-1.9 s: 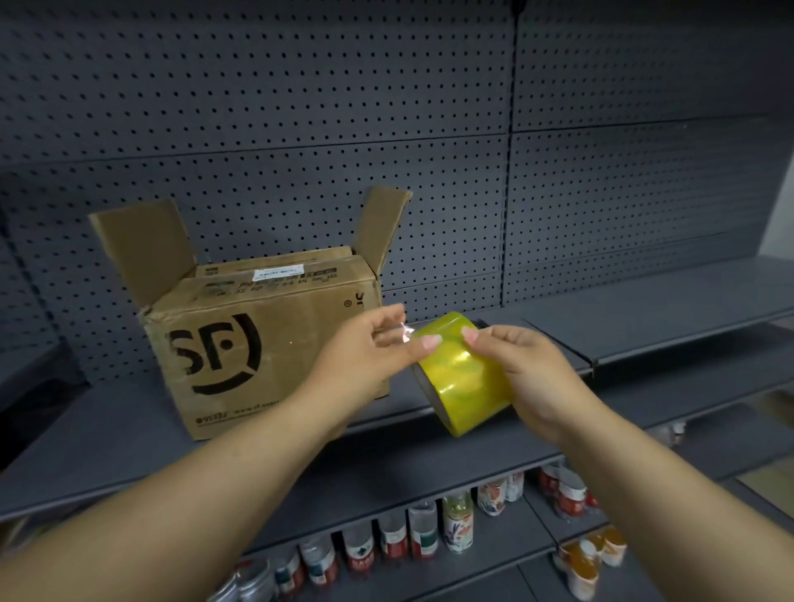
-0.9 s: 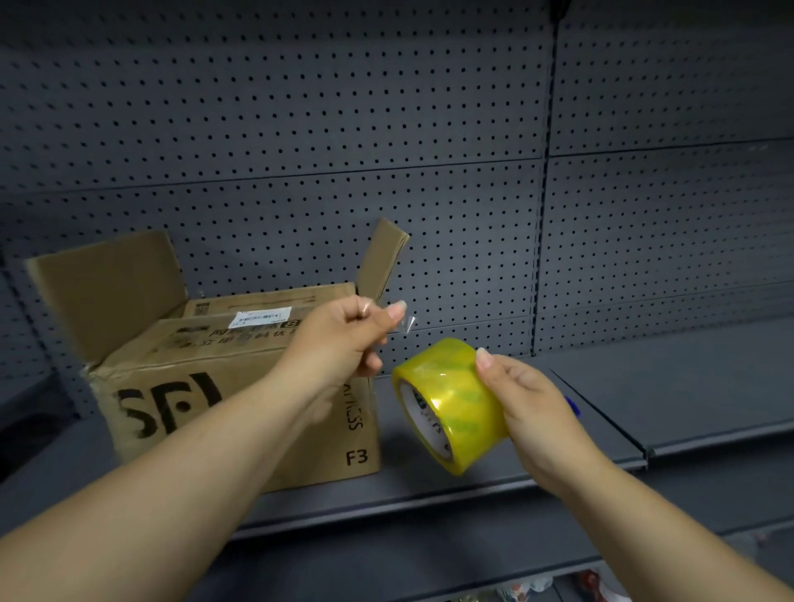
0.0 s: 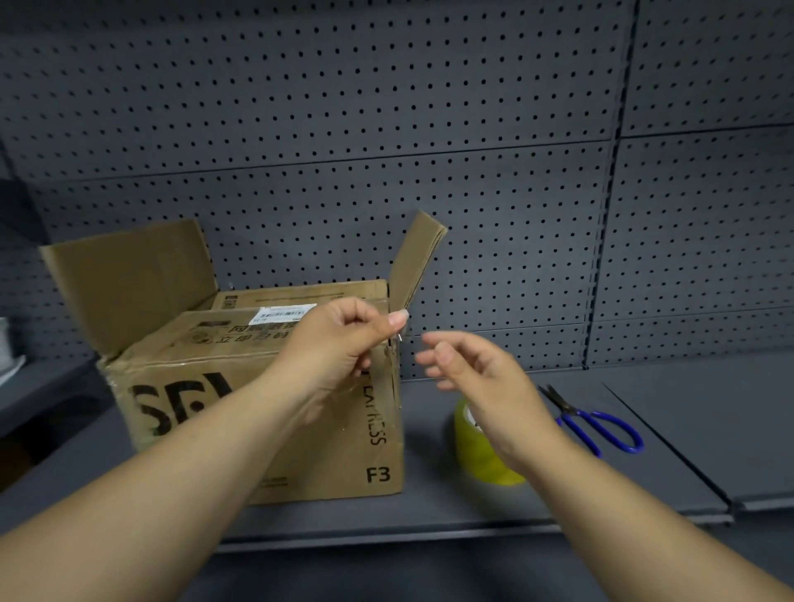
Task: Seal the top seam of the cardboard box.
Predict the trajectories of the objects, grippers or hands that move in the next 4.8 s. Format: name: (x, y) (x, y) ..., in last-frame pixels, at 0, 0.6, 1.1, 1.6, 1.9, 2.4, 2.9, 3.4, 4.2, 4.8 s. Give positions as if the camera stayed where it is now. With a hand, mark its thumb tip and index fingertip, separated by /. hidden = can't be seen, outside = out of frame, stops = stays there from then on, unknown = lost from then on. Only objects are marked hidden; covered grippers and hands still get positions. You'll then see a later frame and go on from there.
yellow packing tape roll: (486, 447) (486, 447) (486, 447) (486, 447) (486, 447) (486, 447) (486, 447) (486, 447) (494, 436) (478, 394)
left hand: (413, 315)/(387, 328) (378, 361)/(383, 370) (363, 305)/(376, 339) (385, 346)/(387, 354) (396, 338)/(388, 327) (395, 338)/(387, 339) (393, 340)/(388, 344) (407, 359)/(376, 354) (409, 329)/(379, 346) (437, 360)/(421, 316)
right hand: (429, 347)/(421, 341) (379, 365)/(378, 366) (392, 362)/(397, 361) (394, 373)/(393, 366) (398, 379)/(397, 366) (393, 373)/(396, 368) (387, 424)/(400, 373) (401, 426)/(404, 378) (541, 425)/(504, 413) (499, 429)/(501, 397)

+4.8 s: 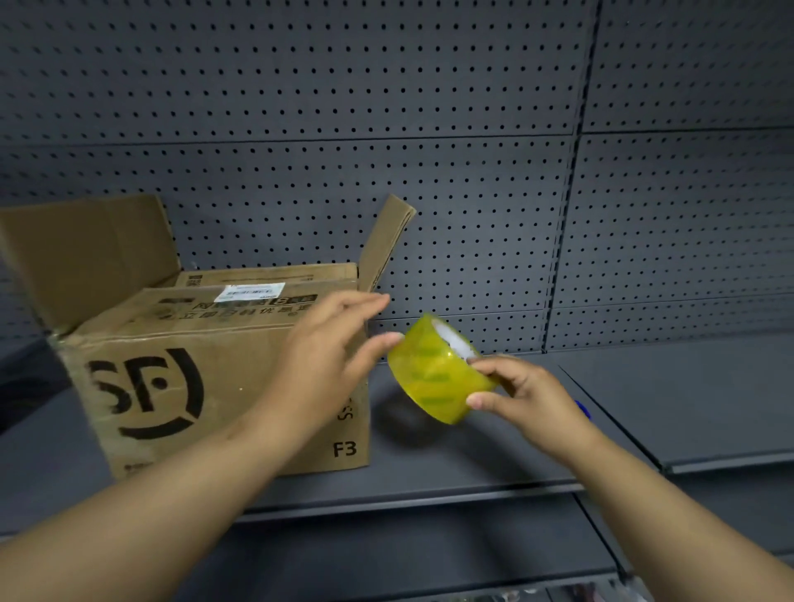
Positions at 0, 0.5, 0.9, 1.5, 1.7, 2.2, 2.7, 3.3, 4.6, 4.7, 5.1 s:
yellow packing tape roll: (439, 369) (306, 395) (42, 576) hidden hidden hidden (158, 588) (309, 486) (321, 478) (324, 477) (332, 478)
left hand: (400, 333)/(386, 293) (352, 334)/(351, 325) (252, 345)/(249, 375) (193, 404)/(200, 424) (201, 360)/(216, 396) (243, 360)/(238, 397) (320, 348)/(328, 369) (359, 355)/(354, 345) (376, 320)/(354, 298) (369, 318)/(352, 305) (353, 313)/(348, 317)
right hand: (458, 402)/(462, 372) (402, 434)/(406, 379) (307, 519)/(328, 445) (272, 561)/(286, 509) (279, 584)/(297, 519) (381, 487)/(301, 476) (297, 570)/(395, 448) (314, 549)/(402, 467) (358, 451)/(367, 464) (358, 454)/(365, 466) (353, 467)/(360, 469)

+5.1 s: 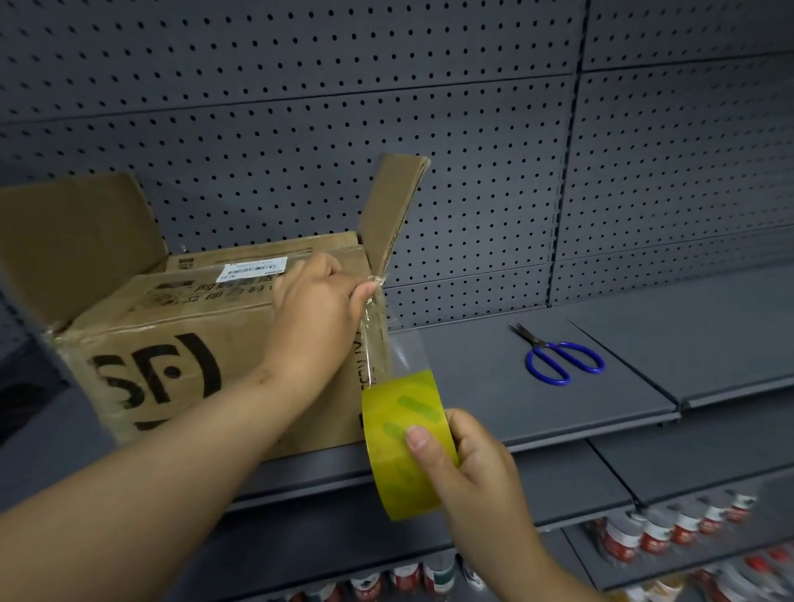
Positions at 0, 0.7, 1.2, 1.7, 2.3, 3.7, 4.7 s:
yellow packing tape roll: (409, 444) (422, 430) (431, 413) (423, 404) (415, 403) (423, 428) (426, 430)
left hand: (372, 280)/(365, 285) (360, 298)/(379, 284) (355, 281)/(378, 277) (379, 279)/(385, 295) (370, 312)/(378, 322) (390, 366)/(388, 329) (367, 326)/(389, 271)
right hand: (404, 433)/(404, 435) (417, 391)/(415, 427) (423, 351)/(412, 384) (412, 338)/(404, 371) (413, 343)/(427, 370) (411, 381)/(403, 395) (410, 376)/(408, 397)

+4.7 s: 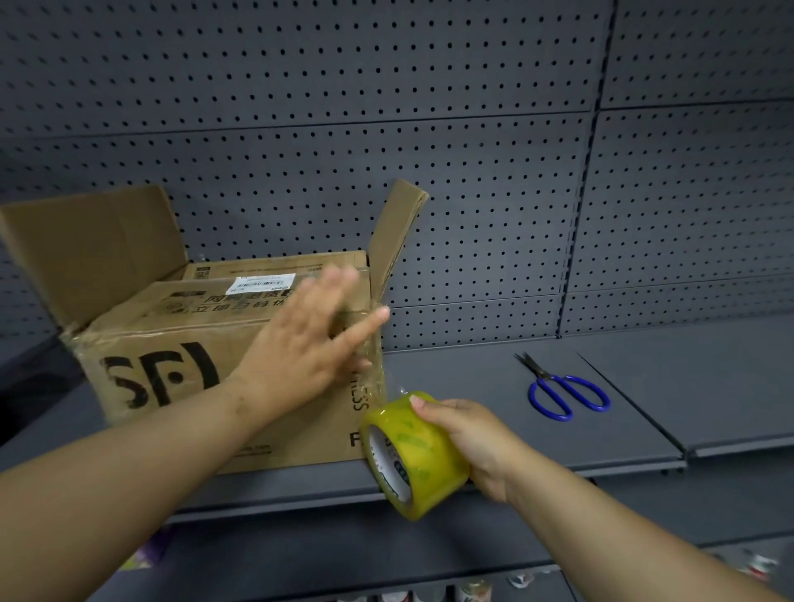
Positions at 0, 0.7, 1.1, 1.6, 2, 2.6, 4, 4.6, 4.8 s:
yellow packing tape roll: (416, 456) (412, 453) (418, 449) (417, 453) (417, 453) (418, 452) (474, 416) (476, 386) (473, 384)
blue-handled scissors: (558, 387) (558, 387) (558, 387) (512, 386) (485, 380) (446, 371) (529, 381) stops
left hand: (365, 347)/(389, 296) (378, 377)/(378, 343) (387, 400)/(403, 411) (391, 396)/(398, 401) (394, 399)/(398, 407) (388, 397)/(387, 409) (484, 379)/(482, 370) (506, 384)/(476, 326) (505, 389)/(472, 325)
right hand: (405, 400)/(401, 420) (404, 397)/(402, 421) (484, 355)/(494, 389) (514, 396)/(520, 399) (466, 405)/(496, 395) (432, 394)/(457, 381) (530, 393)/(558, 391) (489, 343)/(483, 338) (493, 342)/(495, 349)

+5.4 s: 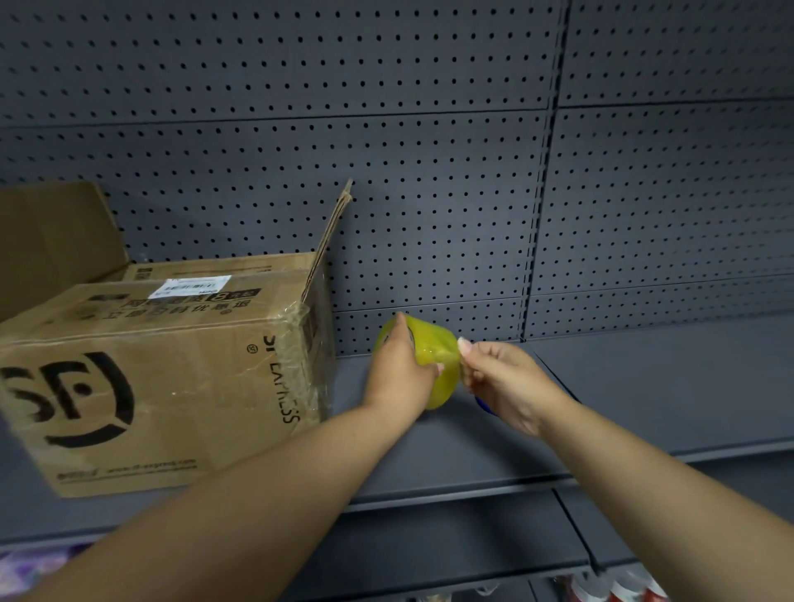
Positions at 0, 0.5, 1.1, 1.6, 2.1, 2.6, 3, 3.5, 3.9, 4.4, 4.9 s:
yellow packing tape roll: (422, 364) (409, 365) (403, 419) (389, 400) stops
left hand: (440, 362)/(395, 309) (436, 368)/(423, 322) (423, 380)/(416, 368) (288, 326)/(290, 311) (315, 314)/(282, 316) (320, 300)/(273, 316) (322, 305)/(276, 317) (322, 310)/(273, 314) (321, 309)/(272, 314) (322, 305)/(274, 313) (320, 301)/(272, 312)
right hand: (454, 347)/(471, 371) (466, 381)/(501, 393) (470, 350)/(480, 377) (316, 366)/(330, 354) (301, 353)/(322, 341) (303, 377)/(316, 361) (306, 395)/(318, 378) (295, 390)/(325, 412) (282, 357)/(301, 371) (280, 357)/(305, 369) (296, 405)/(324, 412)

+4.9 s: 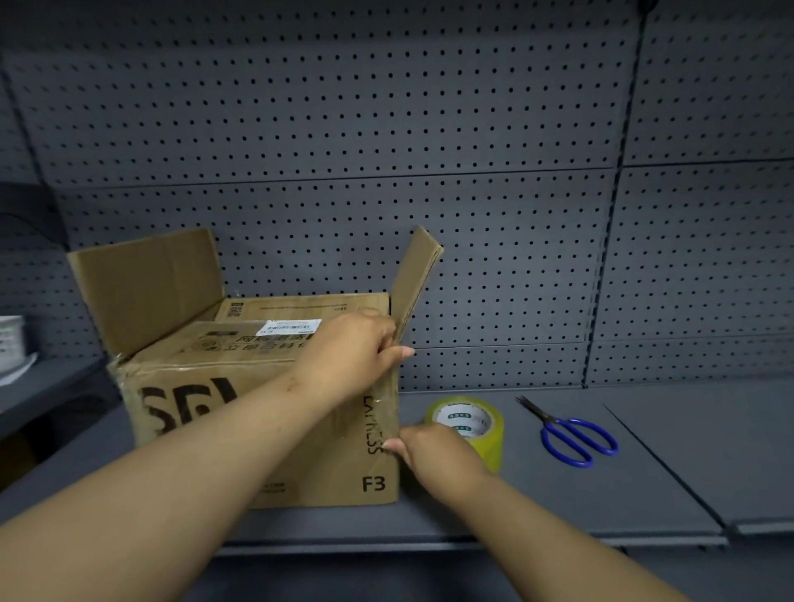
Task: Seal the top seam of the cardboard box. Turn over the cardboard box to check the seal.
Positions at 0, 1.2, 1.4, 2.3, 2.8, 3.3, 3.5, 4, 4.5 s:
yellow packing tape roll: (466, 434) (527, 431) (519, 431) stops
brown SF cardboard box: (263, 400) (264, 407) (275, 424) (130, 441) (220, 430) (266, 406) stops
left hand: (415, 341)/(376, 350) (396, 325)/(374, 332) (359, 361)/(332, 373) (44, 371)/outside (3, 383)/(21, 361) (94, 327)/(111, 330) (99, 322)/(119, 326) (97, 338)/(115, 337) (90, 360)/(108, 343)
right hand: (380, 438)/(401, 447) (509, 392)/(516, 393) (454, 373)/(472, 346) (23, 454)/(19, 432) (218, 387)/(241, 348) (311, 371)/(404, 322) (313, 368)/(398, 320) (333, 370)/(370, 328) (342, 367)/(358, 362)

